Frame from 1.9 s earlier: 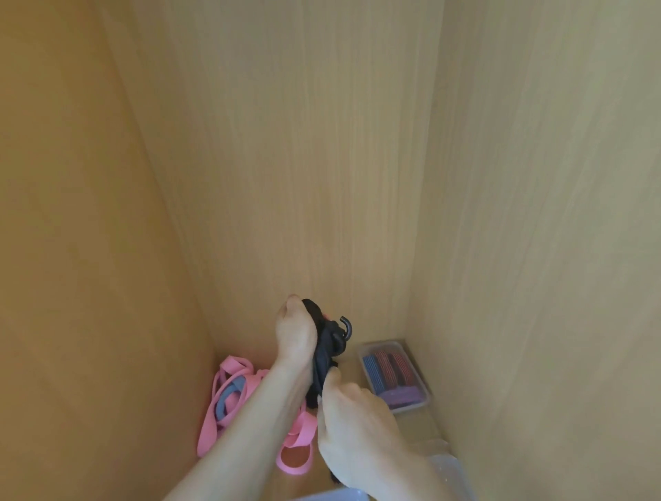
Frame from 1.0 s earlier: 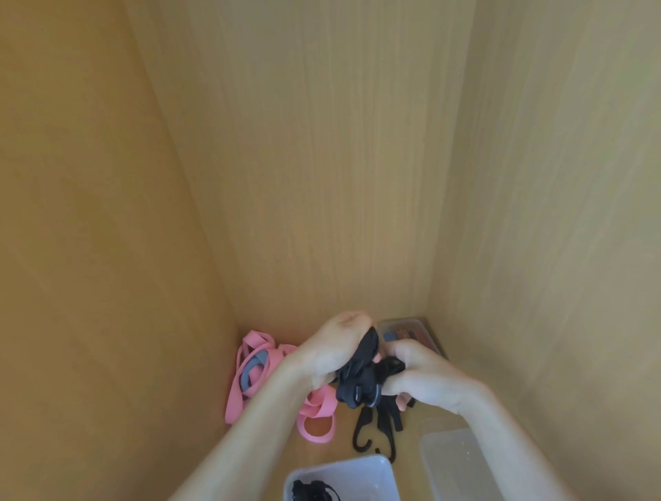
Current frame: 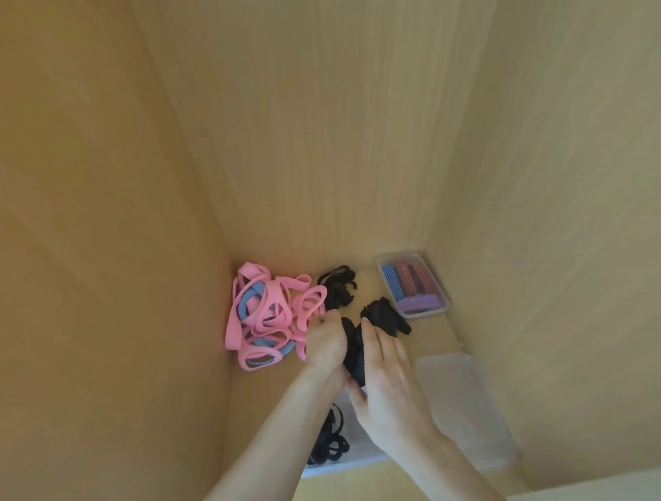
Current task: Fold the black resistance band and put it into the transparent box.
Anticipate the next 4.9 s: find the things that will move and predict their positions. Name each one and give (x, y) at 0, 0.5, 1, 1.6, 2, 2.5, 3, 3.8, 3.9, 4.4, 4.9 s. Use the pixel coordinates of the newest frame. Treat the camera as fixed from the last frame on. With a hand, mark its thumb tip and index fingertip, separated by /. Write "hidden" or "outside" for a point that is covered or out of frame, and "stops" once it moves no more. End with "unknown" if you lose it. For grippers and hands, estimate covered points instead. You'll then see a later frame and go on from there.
black resistance band with hooks: (353, 351) (355, 383) (359, 401) (352, 415) (357, 421) (370, 426) stops
coiled black resistance band: (329, 439) (329, 439) (329, 439) (321, 428) (328, 428) (334, 426) (334, 424) (319, 435) stops
transparent plastic lid: (465, 408) (465, 408) (465, 408) (465, 408) (465, 408) (456, 403) (446, 406) (349, 413) (346, 413) (338, 424) (336, 424)
left hand: (338, 320)/(348, 327) (305, 342)/(313, 345) (316, 421)/(324, 383) (324, 426)/(332, 398) (324, 430)/(329, 399) (323, 430)/(330, 396) (326, 428)/(331, 396) (299, 402)/(300, 408) (296, 405)/(296, 412) (292, 409)/(292, 386) (288, 417)/(292, 399)
right hand: (344, 383)/(362, 319) (350, 404)/(362, 354) (362, 423)/(364, 374) (357, 436)/(357, 408) (345, 441)/(357, 396) (430, 425)/(447, 430) (454, 425)/(460, 428) (404, 396)/(406, 394) (402, 386)/(404, 388) (385, 382)/(384, 382) (384, 387)/(376, 369)

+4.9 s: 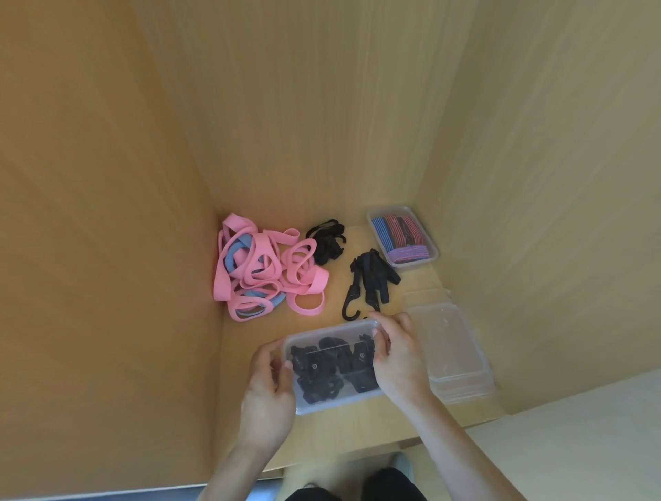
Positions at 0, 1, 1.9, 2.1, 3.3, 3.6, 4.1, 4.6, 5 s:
transparent plastic box: (334, 369) (334, 369) (321, 344) (322, 343) (322, 343) (324, 342) (325, 326) (363, 300) (412, 227)
transparent plastic lid: (334, 362) (331, 362) (325, 336) (327, 332) (328, 328) (330, 324) (331, 311) (369, 286) (419, 221)
stack of transparent plastic boxes: hidden hidden (332, 372) (331, 376) (331, 392) (330, 383) stops
left hand: (284, 361)/(288, 343) (286, 355)/(293, 328) (305, 359)/(285, 322) (312, 358)/(290, 316) (308, 342)/(292, 300) (311, 336)/(305, 296) (301, 306)/(300, 282) (333, 280)/(339, 262) (319, 301)/(322, 291)
right hand: (378, 330)/(370, 313) (325, 400)/(315, 332) (310, 362)/(328, 313) (313, 354)/(331, 309) (310, 343)/(325, 309) (311, 340)/(325, 306) (320, 343)/(321, 281) (370, 365)/(370, 296) (396, 259)/(400, 203)

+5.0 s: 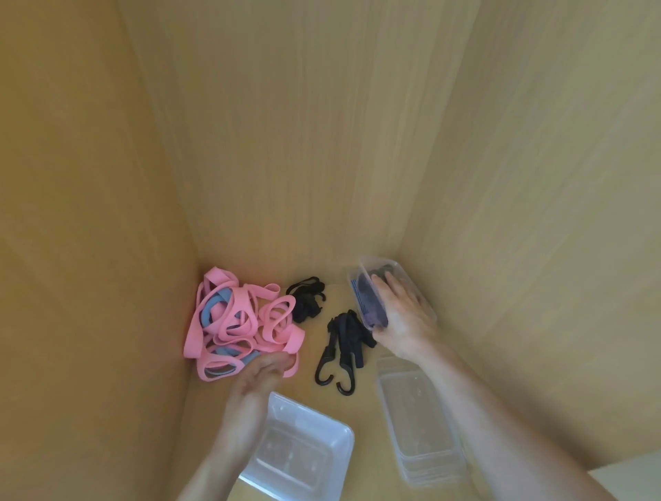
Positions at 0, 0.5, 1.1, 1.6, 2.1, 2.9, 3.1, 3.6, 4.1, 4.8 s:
black resistance band with hooks: (346, 343) (346, 343) (346, 343) (347, 338) (337, 342) (371, 284) (355, 284) (339, 297) (352, 300) (331, 288)
stack of transparent plastic boxes: (295, 450) (295, 450) (295, 448) (280, 444) (309, 449) stops
left hand: (289, 368)/(293, 357) (245, 408)/(259, 392) (239, 439)/(259, 413) (236, 450)/(246, 427) (269, 395)/(274, 365) (351, 303)/(342, 297) (306, 310)/(307, 310) (249, 305)/(245, 278) (299, 331)/(298, 312) (359, 292)/(346, 297)
right hand: (371, 324)/(376, 270) (371, 313)/(371, 267) (336, 372)/(328, 367) (342, 381)/(326, 377) (354, 320)/(345, 319) (450, 237)/(443, 233) (442, 240)/(433, 236) (423, 257)/(449, 287) (445, 252)/(479, 273) (398, 233)/(434, 258)

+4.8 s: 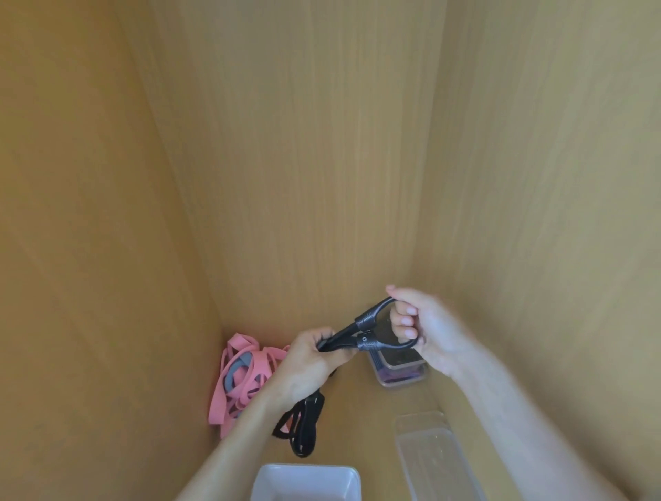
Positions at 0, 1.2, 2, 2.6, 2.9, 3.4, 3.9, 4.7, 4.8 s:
black resistance band with hooks: (333, 346) (342, 366) (337, 384) (327, 419) (322, 417) (343, 421) (334, 426) (333, 430) (330, 432)
left hand: (357, 349)/(345, 354) (322, 339)/(309, 328) (313, 379)/(325, 368) (325, 436)/(320, 424) (318, 410)/(322, 413) (329, 470)/(332, 474) (338, 463)/(362, 463) (318, 446)/(313, 425) (317, 447)/(309, 429)
right hand: (383, 292)/(415, 313) (357, 367)/(363, 345) (334, 418)/(335, 414) (334, 444)/(332, 431) (342, 415)/(342, 398) (348, 378)/(339, 370) (344, 413)/(338, 410) (347, 432)/(351, 414) (342, 448)/(342, 414)

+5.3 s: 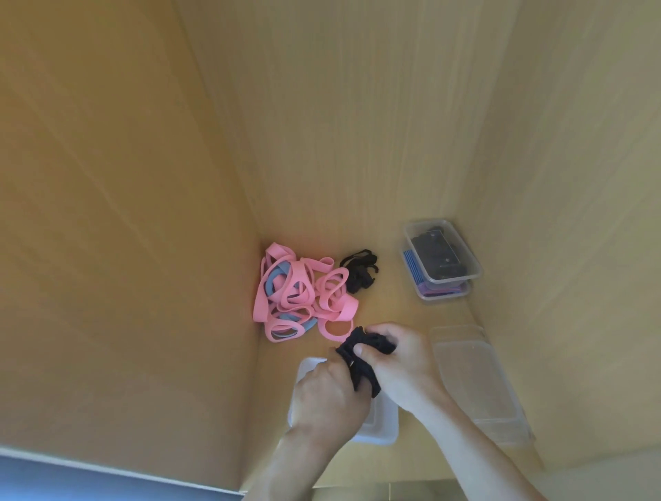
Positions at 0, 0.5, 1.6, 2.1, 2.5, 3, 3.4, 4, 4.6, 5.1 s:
black resistance band with hooks: (364, 356) (339, 380) (319, 402) (319, 398) (325, 397) (322, 391) stops
black resistance band with hooks: (359, 270) (359, 270) (359, 270) (359, 270) (359, 270) (359, 270) (358, 270) (376, 269) (368, 296) (377, 286)
left hand: (362, 365)/(346, 364) (314, 418)/(303, 373) (326, 433)/(315, 369) (331, 428)/(326, 372) (332, 430)/(333, 375) (325, 414)/(320, 354) (307, 382)/(307, 342) (300, 361)/(306, 329) (359, 292)/(371, 296) (347, 271)/(363, 275)
right hand: (354, 349)/(361, 337) (344, 368)/(343, 353) (330, 391)/(333, 392) (331, 378)/(343, 383) (409, 350)/(404, 354) (384, 302)/(378, 298) (357, 287)/(356, 263) (373, 288)/(377, 274) (380, 329)/(371, 297) (402, 303)/(391, 280)

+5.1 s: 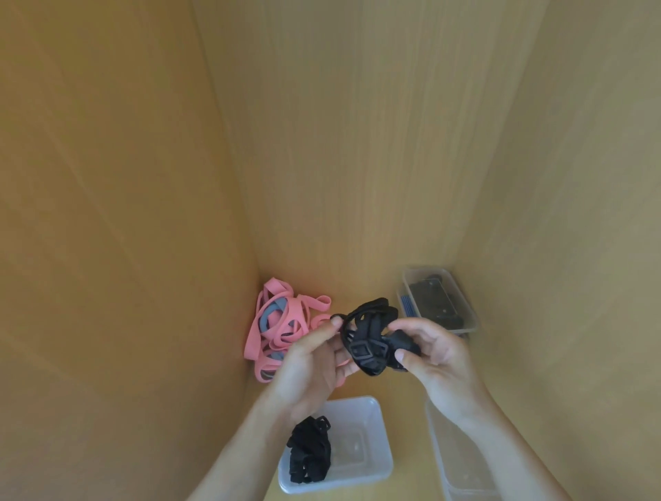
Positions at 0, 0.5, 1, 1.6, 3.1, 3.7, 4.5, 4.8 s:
black resistance band with hooks: (374, 337) (374, 354) (391, 344) (389, 330) (404, 342) (404, 337) (402, 351) (396, 353)
left hand: (345, 319)/(361, 323) (364, 336)/(382, 336) (378, 329)/(389, 337) (341, 300)/(355, 308) (329, 272)/(341, 286) (334, 270)/(341, 284) (331, 296)/(342, 304) (327, 297)/(340, 302)
right hand: (398, 356)/(388, 331) (390, 361)/(378, 344) (385, 339)/(395, 343) (437, 362)/(426, 340) (395, 383)/(405, 368) (414, 353)/(407, 359) (426, 338)/(417, 357) (411, 345)/(401, 338)

